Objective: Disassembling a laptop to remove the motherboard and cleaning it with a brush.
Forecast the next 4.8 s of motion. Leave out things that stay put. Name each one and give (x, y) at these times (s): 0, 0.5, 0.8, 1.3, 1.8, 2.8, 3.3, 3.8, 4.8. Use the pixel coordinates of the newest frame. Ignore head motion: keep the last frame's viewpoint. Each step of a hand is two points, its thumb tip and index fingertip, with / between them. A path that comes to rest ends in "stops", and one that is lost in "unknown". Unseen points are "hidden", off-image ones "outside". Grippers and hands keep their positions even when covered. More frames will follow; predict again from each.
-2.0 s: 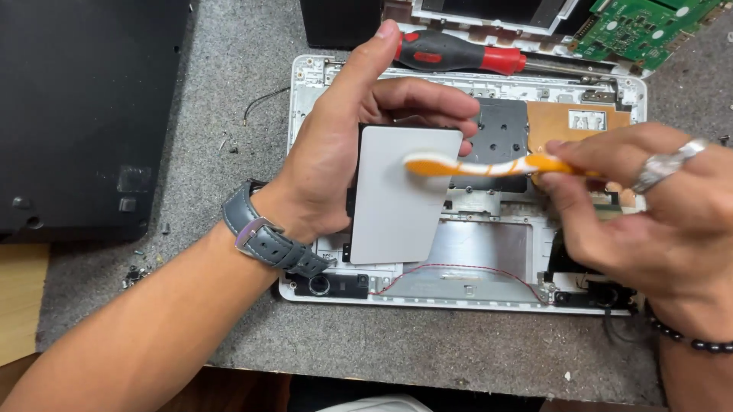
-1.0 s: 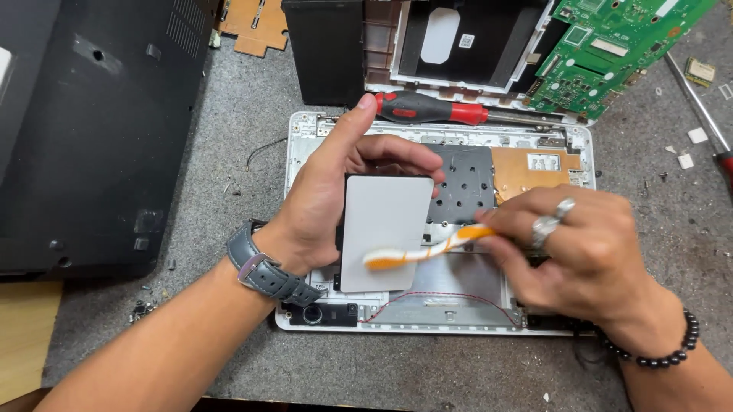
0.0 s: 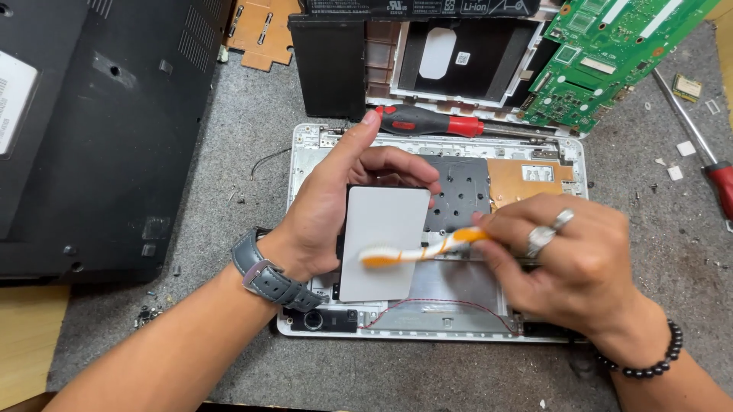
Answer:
orange and white toothbrush: (458, 238) (430, 274) (471, 218) (436, 267) (439, 259) (446, 251) (445, 250) (478, 214) (480, 231)
left hand: (377, 114)/(432, 179) (379, 113)/(431, 178) (380, 114)/(430, 179) (380, 115)/(428, 181) (377, 117)/(425, 185) (371, 121)/(419, 184) stops
right hand: (476, 233)/(479, 230) (446, 267)/(450, 256) (488, 223)/(492, 219) (452, 261)/(457, 252) (459, 258)/(460, 248) (467, 249)/(466, 239) (464, 250)/(467, 239) (490, 225)/(493, 220) (496, 235)/(499, 227)

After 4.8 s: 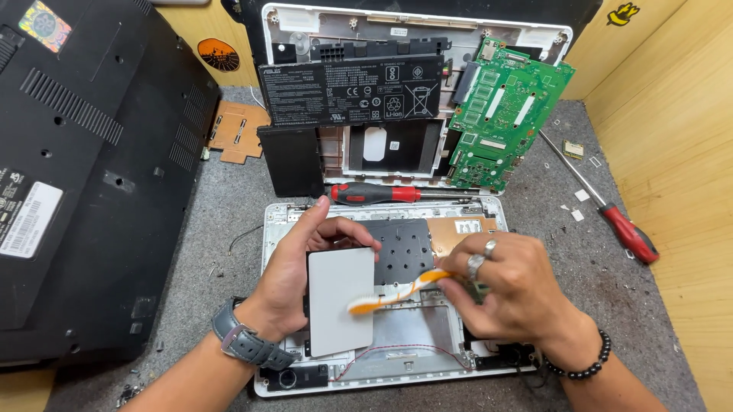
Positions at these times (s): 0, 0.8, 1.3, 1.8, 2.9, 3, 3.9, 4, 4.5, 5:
orange and white toothbrush: (426, 278) (442, 247) (417, 265) (408, 288) (425, 277) (440, 248) (430, 238) (428, 239) (413, 253) (393, 295)
right hand: (439, 280)/(440, 272) (457, 254)/(459, 247) (430, 268)/(431, 261) (422, 286)/(427, 284) (438, 276)/(436, 270) (450, 257)/(453, 251) (438, 253)/(440, 243) (443, 254)/(442, 243) (437, 258)/(431, 253) (422, 271)/(410, 271)

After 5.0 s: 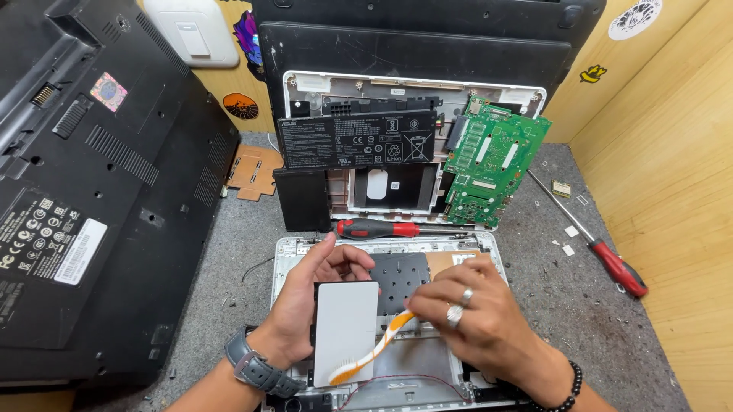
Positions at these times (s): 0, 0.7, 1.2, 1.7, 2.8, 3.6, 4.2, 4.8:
orange and white toothbrush: (399, 322) (434, 262) (395, 395) (442, 381) (424, 274) (432, 265) (429, 268) (473, 231)
laptop touchpad module: (345, 333) (346, 335) (347, 340) (380, 330) (379, 234) (383, 245) (383, 247) (383, 253)
left hand: (333, 234)/(370, 265) (337, 236)/(365, 284) (333, 234)/(340, 288) (347, 244)/(374, 293) (345, 244)/(395, 241) (340, 248)/(404, 259) (341, 247)/(398, 262) (335, 245)/(397, 247)
right hand: (425, 299)/(413, 299) (444, 285)/(440, 272) (376, 386)/(369, 361) (430, 376)/(415, 328) (442, 290)/(426, 265) (449, 285)/(434, 260) (447, 283)/(436, 264) (484, 253)/(479, 235)

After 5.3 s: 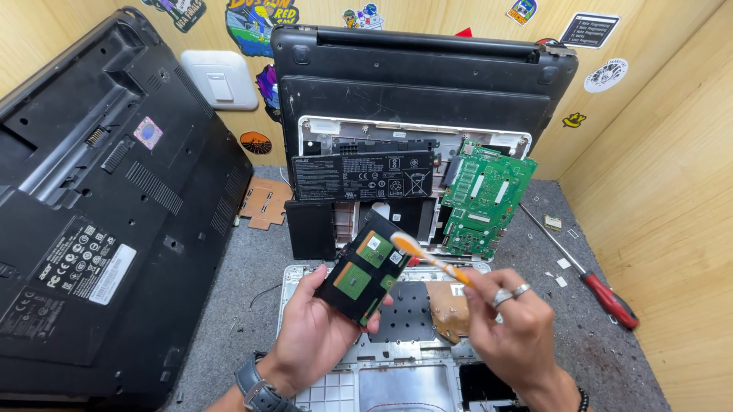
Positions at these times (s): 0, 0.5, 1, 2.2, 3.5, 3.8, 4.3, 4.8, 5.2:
orange and white toothbrush: (456, 274) (423, 299) (412, 312) (536, 304) (534, 226) (531, 225) (521, 235) (474, 261) (514, 279)
laptop touchpad module: (366, 268) (361, 264) (363, 267) (513, 246) (548, 248) stops
green motherboard: (486, 200) (486, 200) (486, 200) (486, 200) (481, 201) (480, 207) (452, 241) (380, 290) (389, 304)
left hand: (324, 263)/(379, 261) (317, 261)/(372, 258) (319, 261)/(373, 259) (394, 331)/(407, 298) (390, 327)/(405, 315) (389, 327)/(404, 315) (377, 309)/(402, 298) (379, 308)/(388, 295) (371, 314)/(365, 255)
right hand: (468, 290)/(463, 272) (444, 310)/(435, 291) (439, 316)/(427, 303) (527, 256)/(536, 255) (490, 246)/(500, 238) (485, 247)/(497, 249) (482, 275)/(487, 259) (450, 309)/(441, 291) (461, 294)/(458, 285)

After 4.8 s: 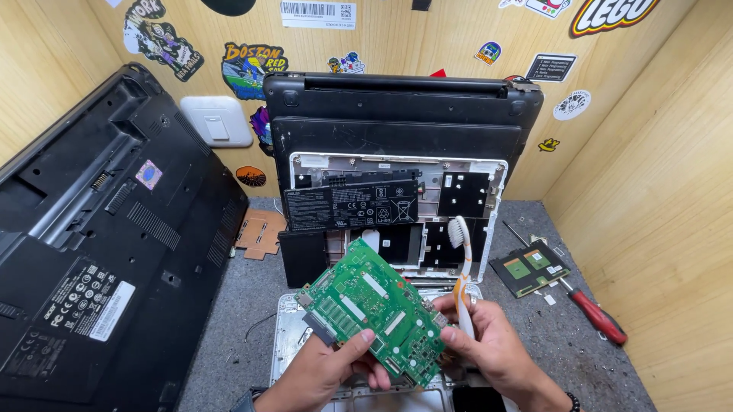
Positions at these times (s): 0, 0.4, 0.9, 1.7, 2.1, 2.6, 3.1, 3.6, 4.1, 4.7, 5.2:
orange and white toothbrush: (463, 280) (501, 297) (492, 310) (416, 331) (403, 331) (404, 330) (438, 317) (436, 310) (448, 293) (452, 290) (444, 298)
green motherboard: (373, 312) (382, 326) (386, 312) (364, 290) (364, 289) (364, 289) (381, 318) (404, 345) (383, 347) (387, 356) (388, 356)
left hand: (373, 330)/(382, 317) (365, 337)/(359, 279) (361, 321)/(375, 298) (331, 290)/(361, 272) (300, 284)/(361, 271) (295, 289)/(352, 267) (305, 280)/(377, 286) (376, 339)/(389, 326) (364, 317)/(344, 346) (372, 329)/(350, 356) (375, 331)/(346, 356)
right hand: (442, 329)/(433, 311) (452, 313)/(448, 305) (456, 307)/(449, 295) (421, 335)/(432, 312) (420, 340)/(414, 326) (420, 340)/(418, 327) (448, 320)/(455, 310) (447, 314)/(447, 315) (469, 295)/(470, 288) (492, 284)/(459, 278) (489, 302)/(449, 289)

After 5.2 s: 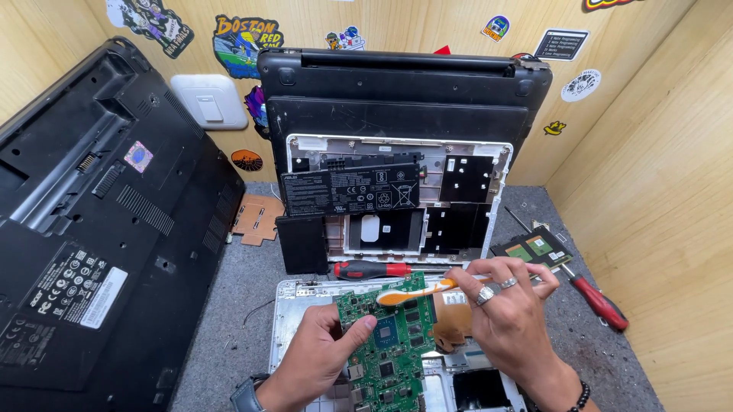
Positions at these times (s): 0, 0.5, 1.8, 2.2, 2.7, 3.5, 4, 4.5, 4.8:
orange and white toothbrush: (444, 285) (443, 289) (457, 284) (446, 302) (441, 308) (431, 346) stops
left hand: (373, 318)/(345, 344) (374, 318)/(347, 343) (373, 317)/(342, 342) (367, 321)/(340, 340) (355, 306)/(330, 331) (383, 331)/(375, 290) (383, 326)/(372, 294) stops
right hand: (490, 289)/(450, 276) (475, 296)/(446, 284) (469, 290)/(460, 280) (446, 307)/(450, 292) (444, 312)/(451, 303) (422, 331)/(444, 346) (420, 329)/(445, 346) (420, 328)/(439, 342) (424, 326)/(453, 343)

